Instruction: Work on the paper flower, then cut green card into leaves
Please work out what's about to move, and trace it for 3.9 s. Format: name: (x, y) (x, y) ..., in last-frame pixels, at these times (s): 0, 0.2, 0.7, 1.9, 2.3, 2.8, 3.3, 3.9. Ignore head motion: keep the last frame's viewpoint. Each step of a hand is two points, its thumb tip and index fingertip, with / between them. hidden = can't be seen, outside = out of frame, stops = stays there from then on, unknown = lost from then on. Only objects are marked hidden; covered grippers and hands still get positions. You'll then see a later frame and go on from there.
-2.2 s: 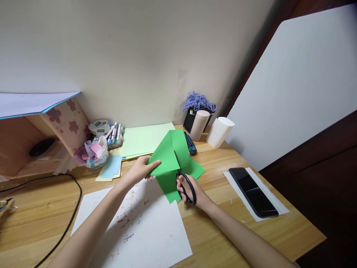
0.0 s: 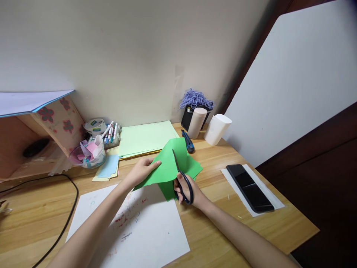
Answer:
black-handled scissors: (180, 174) (177, 179) (176, 182) (176, 182) (174, 185) (174, 184) (175, 183) (188, 169)
green card triangle: (162, 167) (158, 177) (158, 184) (156, 189) (156, 194) (156, 193) (157, 198) (137, 190)
left hand: (163, 163)/(163, 170) (161, 157)/(162, 165) (163, 160)/(163, 169) (165, 161)/(165, 171) (163, 160)/(164, 168) (164, 160)/(164, 170) (165, 161)/(165, 172) (150, 160)/(142, 169)
right hand: (177, 172)/(175, 185) (174, 178)/(172, 191) (175, 178)/(172, 196) (171, 181)/(168, 191) (172, 185)/(170, 197) (170, 185)/(167, 195) (170, 184)/(166, 194) (193, 169)/(182, 177)

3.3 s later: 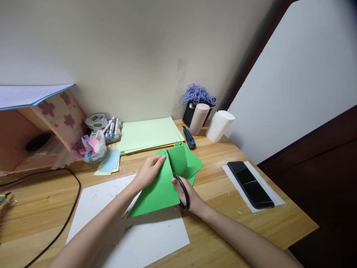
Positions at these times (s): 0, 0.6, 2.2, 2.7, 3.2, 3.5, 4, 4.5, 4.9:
black-handled scissors: (176, 179) (190, 165) (202, 163) stops
green card triangle: (158, 192) (138, 184) (124, 200) stops
stack of green card strips: hidden (165, 158) (145, 173) (140, 176) (137, 176) (137, 180) (133, 182) (137, 182) (129, 176)
left hand: (166, 156)/(166, 167) (151, 155)/(143, 164) (139, 176)/(135, 169) (134, 183)/(126, 173) (126, 181)/(118, 176) (126, 183)/(117, 176) (128, 184)/(121, 182) (131, 187)/(127, 186) (123, 179)/(120, 178)
right hand: (171, 179)/(167, 189) (195, 164)/(183, 173) (155, 175)/(159, 159) (153, 178)/(158, 156) (152, 175)/(155, 155) (149, 180)/(150, 166) (145, 184)/(147, 165) (153, 182)/(158, 169) (162, 174)/(161, 172)

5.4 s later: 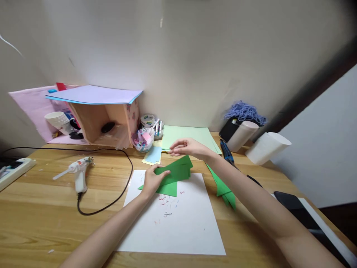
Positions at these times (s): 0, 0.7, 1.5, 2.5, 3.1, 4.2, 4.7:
stack of green card strips: (175, 170) (174, 174) (172, 167) (177, 166) (176, 166) (177, 166) (153, 154)
left hand: (169, 171)/(165, 170) (169, 173)/(166, 172) (170, 171)/(162, 162) (169, 170)/(167, 169) (168, 168)/(166, 168) (167, 167)/(167, 169) (148, 161)/(151, 161)
right hand: (176, 151)/(171, 149) (138, 135)/(133, 138) (184, 168)/(181, 154) (183, 168)/(184, 155) (183, 166)/(185, 161) (185, 166)/(187, 165) (189, 161)/(190, 161)

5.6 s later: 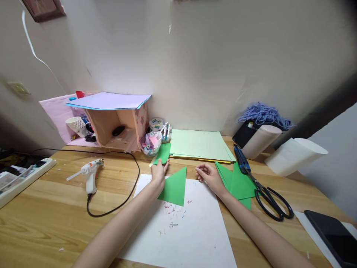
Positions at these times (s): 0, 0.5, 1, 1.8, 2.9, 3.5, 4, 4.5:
green card triangle: (175, 188) (179, 189) (229, 184) (218, 183) (220, 184) (222, 183) (222, 184) (226, 184)
green card triangle: (243, 183) (243, 183) (239, 182) (238, 182) (210, 188) hidden hidden hidden
green card triangle: hidden hidden hidden hidden (240, 186) (232, 185) (242, 183) (214, 188)
left hand: (161, 160)/(162, 159) (170, 193)/(169, 177) (206, 176)/(203, 173) (200, 199)/(199, 200) (205, 203)/(204, 193) (190, 188)/(194, 174) (191, 191)/(197, 177) (203, 201)/(204, 182)
right hand: (197, 168)/(198, 169) (195, 171)/(193, 170) (246, 198)/(240, 182) (244, 196)/(229, 184) (205, 197)/(204, 199) (235, 188)/(241, 178) (246, 179)/(241, 178) (213, 186)/(212, 182)

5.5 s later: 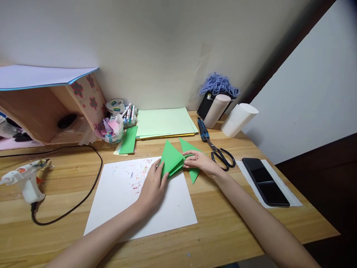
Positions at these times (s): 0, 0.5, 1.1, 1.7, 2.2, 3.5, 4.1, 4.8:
green card triangle: (171, 158) (170, 158) (158, 153) (172, 157) (174, 160) (168, 167) (170, 169) (169, 145)
green card triangle: (191, 156) (191, 156) (192, 158) (176, 160) hidden hidden hidden hidden
left hand: (166, 173)/(167, 162) (166, 173)/(167, 162) (150, 163)/(152, 173) (161, 169)/(166, 157) (171, 177)/(168, 158) (159, 170)/(163, 156) (159, 173)/(166, 161) unknown
right hand: (183, 162)/(182, 155) (180, 160)/(183, 156) (195, 156)/(199, 153) (178, 160)/(179, 165) (176, 162)/(178, 165) (176, 163)/(179, 152) (181, 165)/(183, 140) (181, 156)/(177, 157)

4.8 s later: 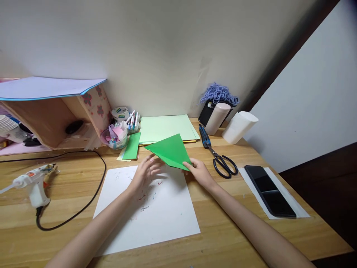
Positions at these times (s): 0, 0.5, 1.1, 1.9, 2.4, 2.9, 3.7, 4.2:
green card triangle: (172, 151) (161, 161) (167, 165) (178, 157) (169, 158) (176, 184) (180, 177) (172, 162)
right hand: (184, 162)/(180, 163) (181, 179)/(168, 163) (176, 175)/(173, 164) (177, 170)/(172, 167) (185, 165)/(185, 157) (192, 164)/(193, 163) (194, 155)/(193, 162) (218, 165)/(220, 163)

